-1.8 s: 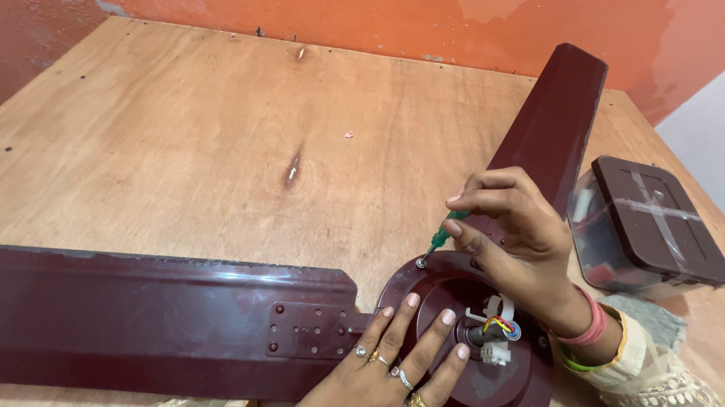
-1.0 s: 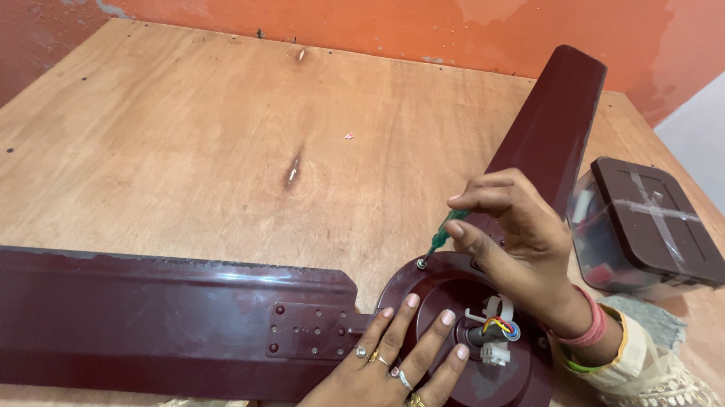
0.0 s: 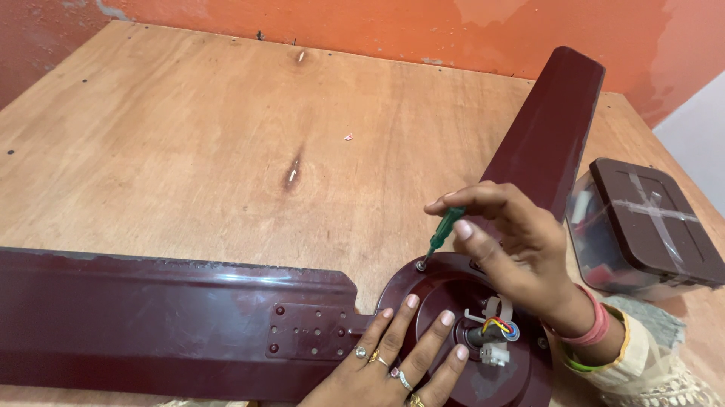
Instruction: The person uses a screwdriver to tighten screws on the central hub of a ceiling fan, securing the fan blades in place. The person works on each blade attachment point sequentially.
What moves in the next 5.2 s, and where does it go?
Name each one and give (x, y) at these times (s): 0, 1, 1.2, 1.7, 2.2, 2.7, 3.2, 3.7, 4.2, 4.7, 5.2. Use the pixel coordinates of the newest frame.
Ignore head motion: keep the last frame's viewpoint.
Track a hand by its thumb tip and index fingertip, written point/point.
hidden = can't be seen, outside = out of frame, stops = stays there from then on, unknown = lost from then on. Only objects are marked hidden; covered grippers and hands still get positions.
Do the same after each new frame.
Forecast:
right hand: (464, 229)/(455, 202) (455, 231)/(454, 200) (456, 233)/(453, 203) (451, 232)/(454, 199) (462, 228)/(450, 200) (460, 234)/(442, 210) (454, 231)/(445, 198) (463, 227)/(444, 203) (450, 229)/(445, 199) (453, 227)/(443, 196) (432, 260)/(429, 246)

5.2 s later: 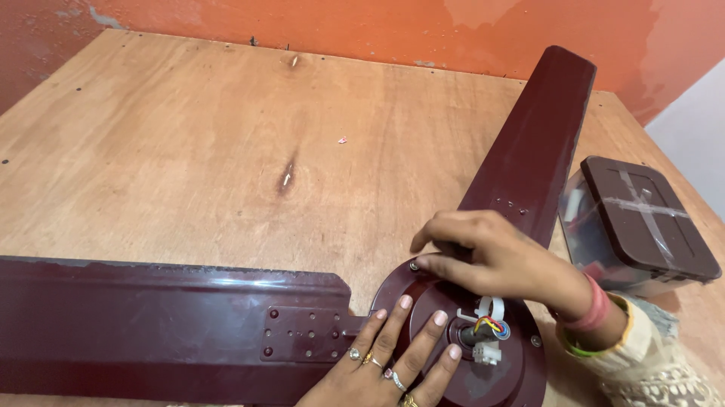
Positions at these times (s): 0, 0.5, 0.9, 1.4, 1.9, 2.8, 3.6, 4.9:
green screwdriver: (435, 242) (435, 247) (434, 251) (440, 251) (451, 243) (435, 257) (436, 253) (451, 225)
right hand: (425, 262)/(422, 249) (420, 267)/(417, 260) (419, 272)/(417, 261) (426, 269)/(422, 261) (428, 261)/(421, 250) (421, 274)/(416, 265) (418, 274)/(422, 263) (454, 218)/(434, 200)

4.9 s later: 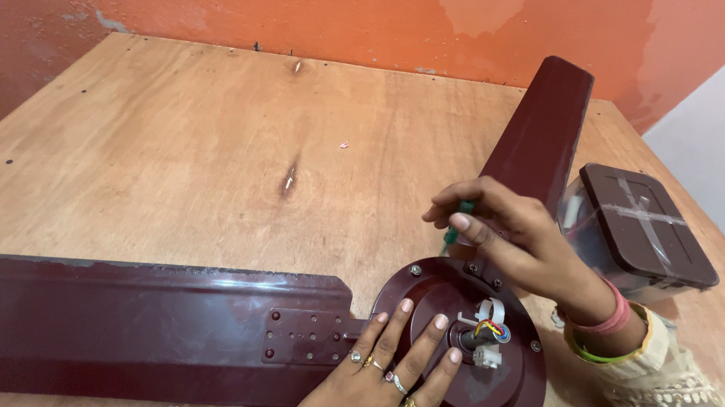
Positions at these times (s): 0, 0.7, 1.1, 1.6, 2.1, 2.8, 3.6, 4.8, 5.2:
green screwdriver: (455, 228) (440, 240) (440, 242) (439, 249) (438, 238) (439, 238) (437, 240) (441, 239) (433, 236)
right hand: (458, 221)/(439, 203) (450, 237)/(430, 221) (457, 245)/(432, 222) (436, 264)/(424, 229) (435, 247)/(425, 205) (428, 249)/(423, 201) (432, 249)/(420, 213) (434, 247)/(428, 205) (457, 237)/(428, 213)

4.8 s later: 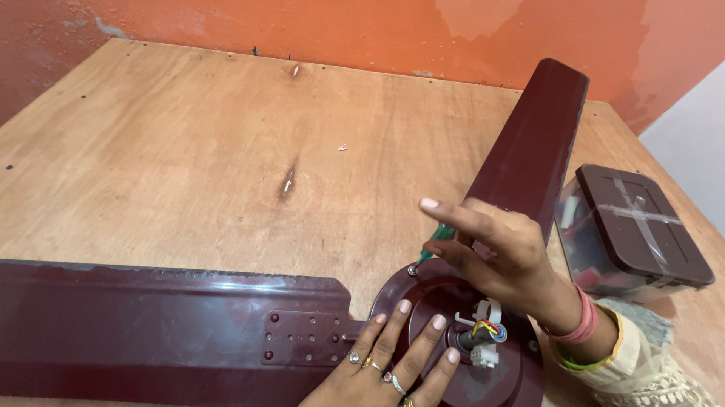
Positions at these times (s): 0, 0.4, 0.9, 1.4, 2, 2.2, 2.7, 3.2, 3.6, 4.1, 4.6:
right hand: (431, 248)/(424, 206) (453, 238)/(424, 214) (444, 242)/(434, 221) (439, 244)/(422, 210) (453, 247)/(421, 216) (442, 244)/(421, 205) (455, 245)/(422, 211) (427, 249)/(417, 219) (445, 247)/(423, 205) (454, 244)/(423, 215) (434, 249)/(417, 214)

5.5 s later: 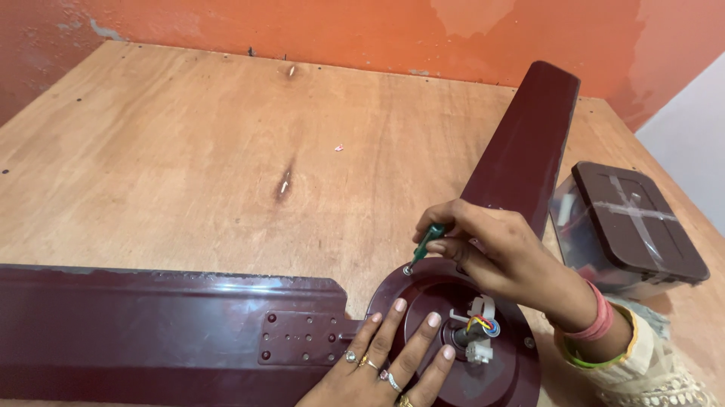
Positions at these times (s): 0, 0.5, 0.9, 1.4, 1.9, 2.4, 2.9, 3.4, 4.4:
right hand: (443, 242)/(428, 227) (425, 238)/(442, 224) (439, 255)/(419, 230) (456, 261)/(410, 235) (432, 253)/(420, 242) (431, 245)/(422, 227) (431, 236)/(429, 213) (437, 252)/(415, 224) (432, 249)/(413, 225)

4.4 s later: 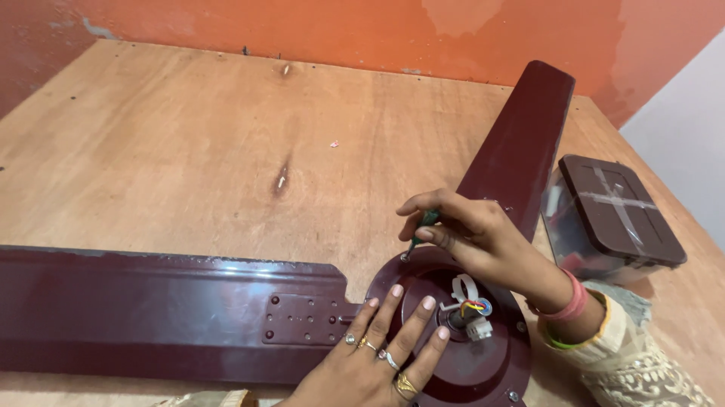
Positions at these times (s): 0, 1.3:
green screwdriver: (423, 227) (407, 227)
right hand: (425, 236)/(406, 213) (405, 240)/(402, 238)

